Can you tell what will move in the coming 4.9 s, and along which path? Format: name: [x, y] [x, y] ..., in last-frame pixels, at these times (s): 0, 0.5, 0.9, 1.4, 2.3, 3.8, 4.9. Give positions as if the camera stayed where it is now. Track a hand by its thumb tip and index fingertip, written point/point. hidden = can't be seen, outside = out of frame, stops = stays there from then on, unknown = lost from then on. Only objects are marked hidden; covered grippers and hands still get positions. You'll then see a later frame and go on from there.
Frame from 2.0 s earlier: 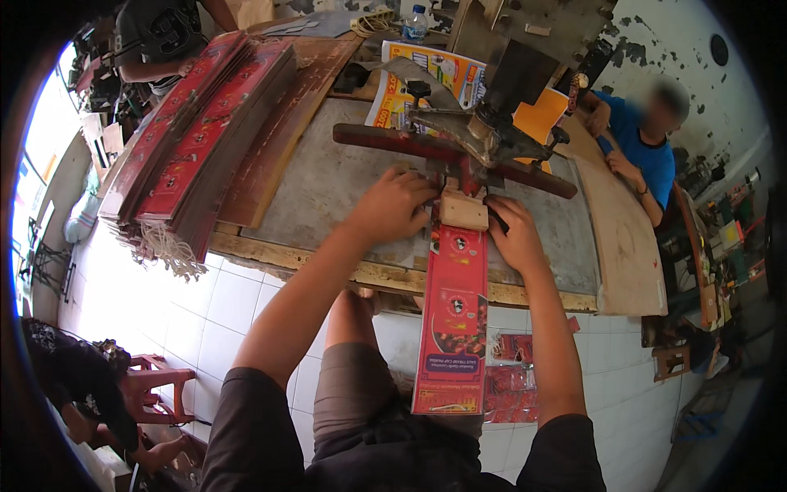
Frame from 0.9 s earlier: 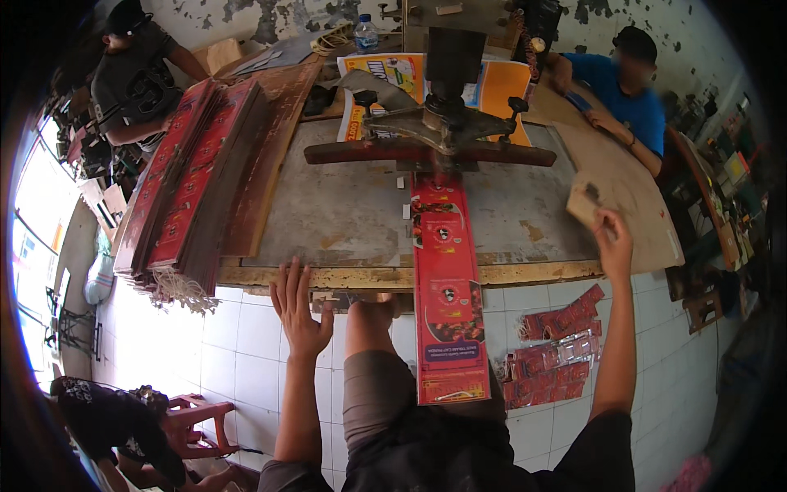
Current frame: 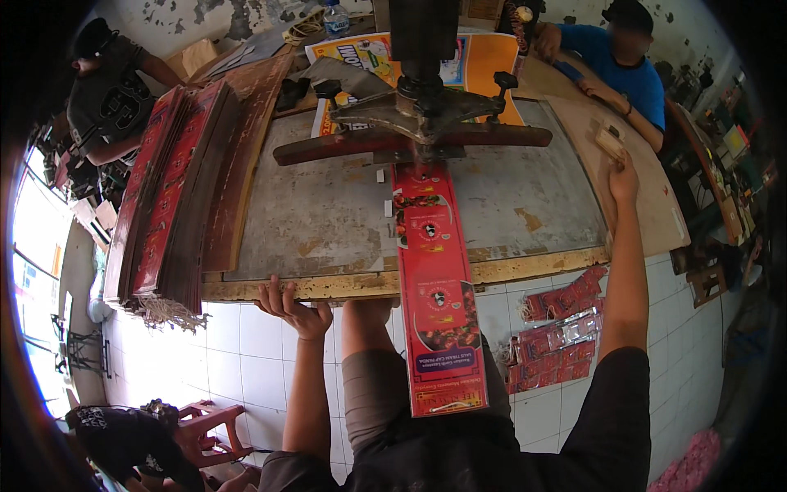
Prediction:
long red printed packaging strip: [434, 263] [434, 263] [434, 263] [434, 263] [434, 263] [431, 265] [423, 212]
left hand: [319, 295]/[290, 284] [318, 294]/[290, 285] [318, 293]/[289, 285] [315, 293]/[289, 285] [317, 292]/[291, 284] [437, 403]/[422, 337] [433, 338]/[407, 268]
right hand: [610, 159]/[622, 148] [612, 159]/[623, 149] [611, 159]/[623, 149] [611, 159]/[622, 147] [614, 161]/[624, 150] [457, 409]/[469, 340] [447, 339]/[460, 267]

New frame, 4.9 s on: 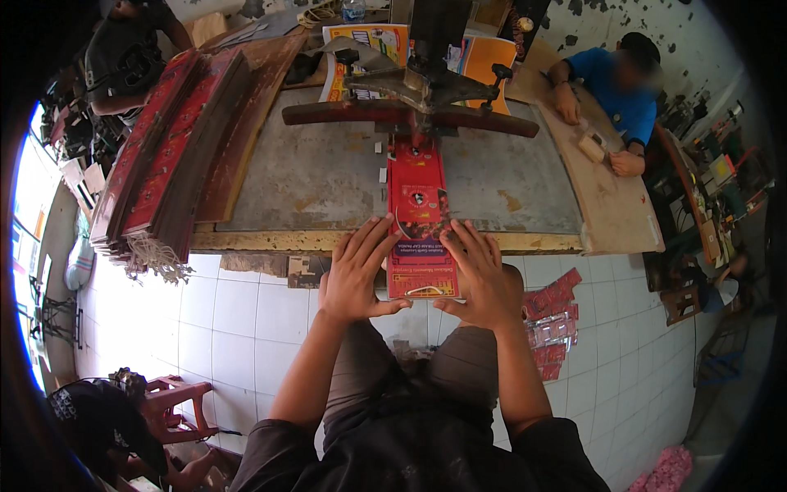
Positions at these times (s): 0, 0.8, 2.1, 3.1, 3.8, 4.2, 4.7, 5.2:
left hand: [414, 303]/[395, 232] [415, 301]/[395, 231] [399, 249]/[395, 206] [392, 248]/[392, 209] [380, 247]/[387, 207] stops

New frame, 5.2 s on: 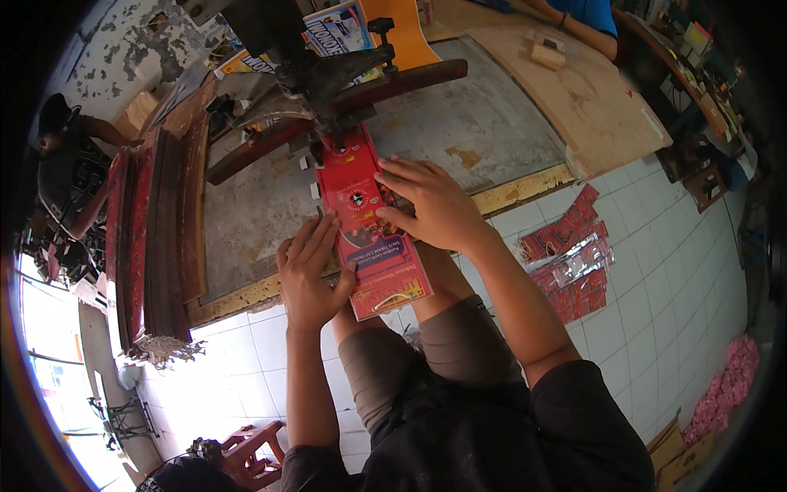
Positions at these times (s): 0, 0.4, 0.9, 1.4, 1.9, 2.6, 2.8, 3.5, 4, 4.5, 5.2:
small wooden block: [548, 53] [548, 53] [550, 53] [556, 63] [396, 228] [341, 172] [339, 172] [342, 168] stops
long red printed packaging strip: [352, 177] [336, 177] [337, 174] [336, 176] [334, 183] [341, 204] [341, 203] [336, 200] [330, 203] stops
left hand: [343, 264]/[336, 220] [340, 270]/[337, 226] [373, 279]/[362, 247] [366, 262]/[365, 242] [368, 260]/[358, 235] [367, 258]/[361, 235] [364, 259]/[361, 236] [366, 261]/[364, 240] [337, 283]/[346, 239] [311, 190]/[310, 161] [318, 191]/[315, 154]
right hand: [381, 213]/[383, 174] [421, 182]/[417, 162] [555, 65]/[557, 44] [561, 73]/[557, 58] [454, 262]/[429, 234] [367, 184]/[347, 166] [367, 187]/[346, 168] [366, 182]/[352, 162] [395, 149]/[389, 128] [387, 159]/[378, 135] [392, 156]/[383, 134]

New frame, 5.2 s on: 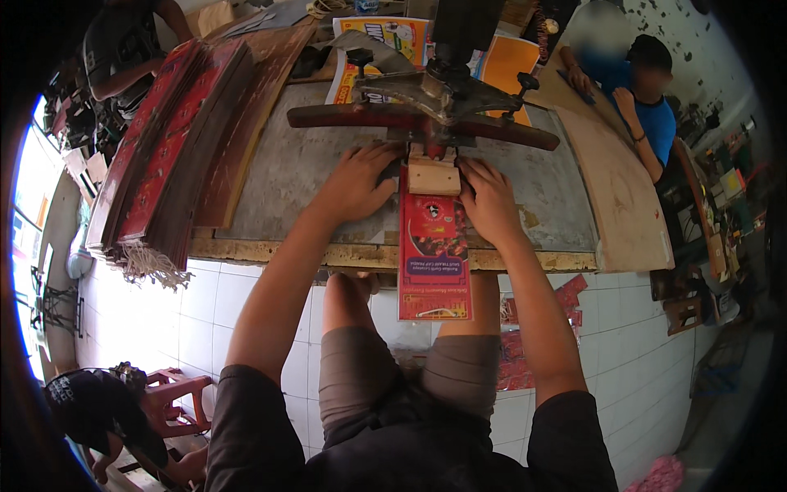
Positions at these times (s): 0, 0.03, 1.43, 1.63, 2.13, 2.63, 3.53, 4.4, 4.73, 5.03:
small wooden block: [434, 177] [434, 177] [431, 175] [434, 188] [593, 199] [623, 173] stops
left hand: [387, 184]/[397, 150] [387, 184]/[397, 150] [390, 219]/[403, 182] [393, 233]/[404, 195] [295, 276]/[267, 242] [299, 265]/[266, 247] stops
right hand: [462, 185]/[461, 162] [462, 185]/[461, 162] [450, 190]/[459, 171] [446, 206]/[458, 175] [595, 213]/[603, 203] [621, 189]/[634, 180] [620, 192]/[632, 182] [622, 193]/[632, 184] [629, 194]/[640, 187] [543, 250]/[550, 224]

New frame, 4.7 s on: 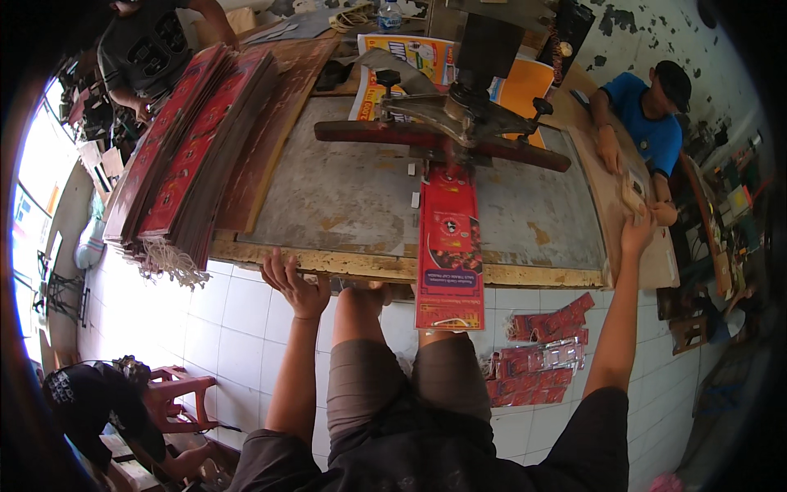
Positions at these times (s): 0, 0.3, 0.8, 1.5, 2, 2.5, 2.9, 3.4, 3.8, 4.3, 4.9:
long red printed packaging strip: [449, 207] [449, 207] [447, 206] [454, 206] [453, 209] [454, 194] [454, 187] [460, 183] [443, 174] [438, 173] [440, 182]
left hand: [316, 268]/[289, 254] [314, 271]/[288, 256] [317, 259]/[309, 236] [418, 118]/[418, 115] [409, 100]/[416, 98] [417, 91]/[420, 94] [420, 91]/[424, 93] [418, 93]/[424, 97] [387, 140]/[385, 123] [414, 247]/[406, 204] [416, 258]/[420, 226]
right hand: [633, 212]/[642, 204] [548, 265]/[555, 241] [442, 328]/[456, 281] [444, 336]/[456, 289] [451, 340]/[458, 292] [453, 314]/[460, 266] [453, 292]/[459, 244] [456, 268]/[466, 225] [442, 255]/[454, 216] [437, 255]/[450, 215] [438, 261]/[452, 220]

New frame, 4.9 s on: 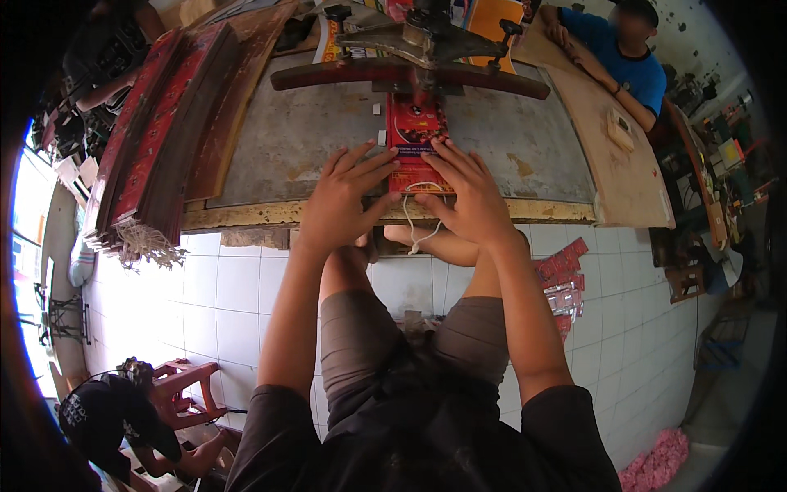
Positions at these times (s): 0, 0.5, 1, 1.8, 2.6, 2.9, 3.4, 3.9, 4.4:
small wooden block: [620, 130] [620, 130] [620, 130] [620, 130] [620, 130] [620, 130] [619, 131] [540, 164] [420, 136]
long red printed packaging strip: [416, 121] [416, 121] [416, 119] [417, 122] [417, 125] [420, 125] [419, 127] [421, 127] [418, 95]
left hand: [394, 197]/[396, 163] [394, 198]/[397, 164] [398, 196]/[399, 165] [396, 198]/[396, 166] [428, 239]/[426, 192] [450, 246]/[439, 193] [447, 245]/[437, 193] stops
right hand: [419, 200]/[430, 156] [421, 198]/[430, 156] [422, 200]/[431, 156] [420, 202]/[432, 157] [556, 148]/[564, 134] [619, 154]/[630, 139] [619, 148]/[620, 131] [554, 214]/[555, 185] [432, 177]/[420, 150]

